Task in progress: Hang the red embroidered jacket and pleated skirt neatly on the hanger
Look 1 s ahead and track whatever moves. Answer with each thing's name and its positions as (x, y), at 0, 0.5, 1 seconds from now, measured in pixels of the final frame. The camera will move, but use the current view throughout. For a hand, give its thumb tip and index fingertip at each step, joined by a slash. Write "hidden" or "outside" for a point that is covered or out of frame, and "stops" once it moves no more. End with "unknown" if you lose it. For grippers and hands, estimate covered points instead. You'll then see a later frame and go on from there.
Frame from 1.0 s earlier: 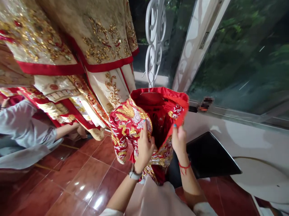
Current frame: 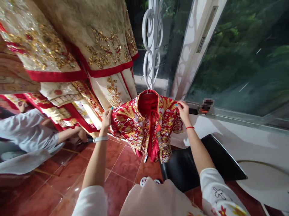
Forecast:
left hand: (112, 106)/(113, 112) (111, 114)/(115, 115) (125, 126)/(110, 121)
right hand: (177, 101)/(175, 100) (180, 107)/(176, 105) (175, 118)/(180, 112)

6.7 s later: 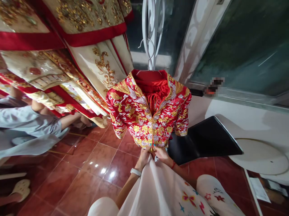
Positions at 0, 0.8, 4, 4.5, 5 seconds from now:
left hand: (151, 146)/(152, 142) (152, 146)/(152, 143) (151, 147)/(152, 145) (150, 147)/(152, 146) (152, 148)/(152, 148)
right hand: (153, 145)/(151, 142) (153, 144)/(152, 140) (152, 148)/(153, 149) stops

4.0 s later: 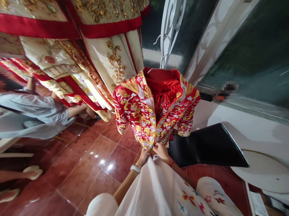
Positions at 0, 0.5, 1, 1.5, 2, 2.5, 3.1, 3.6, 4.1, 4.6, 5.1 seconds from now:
red embroidered jacket: (154, 111) (155, 111) (154, 111) (153, 112) (154, 110) (154, 110) (153, 109) (153, 106) (152, 103) (151, 104) (151, 107)
left hand: (152, 147)/(154, 145) (151, 146)/(154, 145) (153, 148)/(153, 148) (151, 147)/(147, 143) (154, 140)/(152, 131) (154, 132)/(152, 124) (157, 119)/(154, 109) (153, 120)/(150, 110) (115, 85)/(117, 83) (121, 109)/(118, 106) (134, 109)/(131, 107)
right hand: (153, 148)/(154, 149) (151, 147)/(153, 149) (150, 146)/(155, 150) (152, 139)/(157, 142) (152, 132)/(156, 137) (153, 126)/(156, 132) (156, 108)/(159, 114) (164, 89)/(163, 98) (189, 83)/(188, 86) (180, 114)/(184, 112) (171, 108)/(177, 110)

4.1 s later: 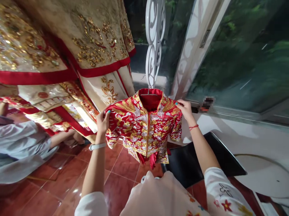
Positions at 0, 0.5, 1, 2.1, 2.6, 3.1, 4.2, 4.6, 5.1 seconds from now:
left hand: (110, 112)/(111, 109) (115, 134)/(112, 131) (128, 130)/(125, 128) (133, 149)/(125, 146) (151, 133)/(146, 130) (150, 134)/(148, 136) (145, 135)/(144, 129) (146, 128)/(145, 118) (145, 125)/(141, 119)
right hand: (175, 104)/(175, 105) (173, 130)/(176, 128) (164, 124)/(170, 125) (168, 139)/(173, 139) (147, 120)/(149, 126) (147, 121)/(151, 128) (150, 122)/(151, 128) (148, 125)/(149, 130) (149, 136)/(152, 143)

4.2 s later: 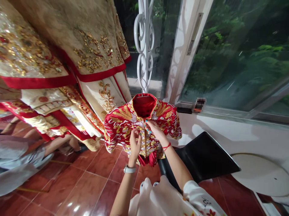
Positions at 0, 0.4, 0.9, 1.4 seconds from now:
left hand: (140, 134)/(139, 129) (140, 127)/(139, 117) (139, 124)/(135, 119) (138, 132)/(125, 124)
right hand: (144, 121)/(145, 127) (142, 124)/(143, 129) (144, 135)/(147, 142) (164, 148)/(166, 148)

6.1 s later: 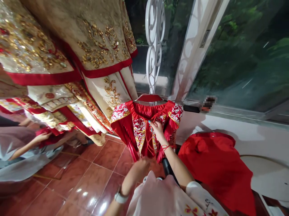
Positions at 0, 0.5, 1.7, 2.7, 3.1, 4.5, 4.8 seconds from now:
red pleated skirt: (147, 129) (148, 127) (146, 148) (153, 163) (154, 159) (150, 136) (151, 142)
right hand: (150, 122)/(151, 125) (148, 135)/(149, 140) (172, 131)/(171, 130) (182, 145)/(174, 141) (176, 140)/(178, 127) (182, 99)/(175, 104) (176, 108)/(174, 112)

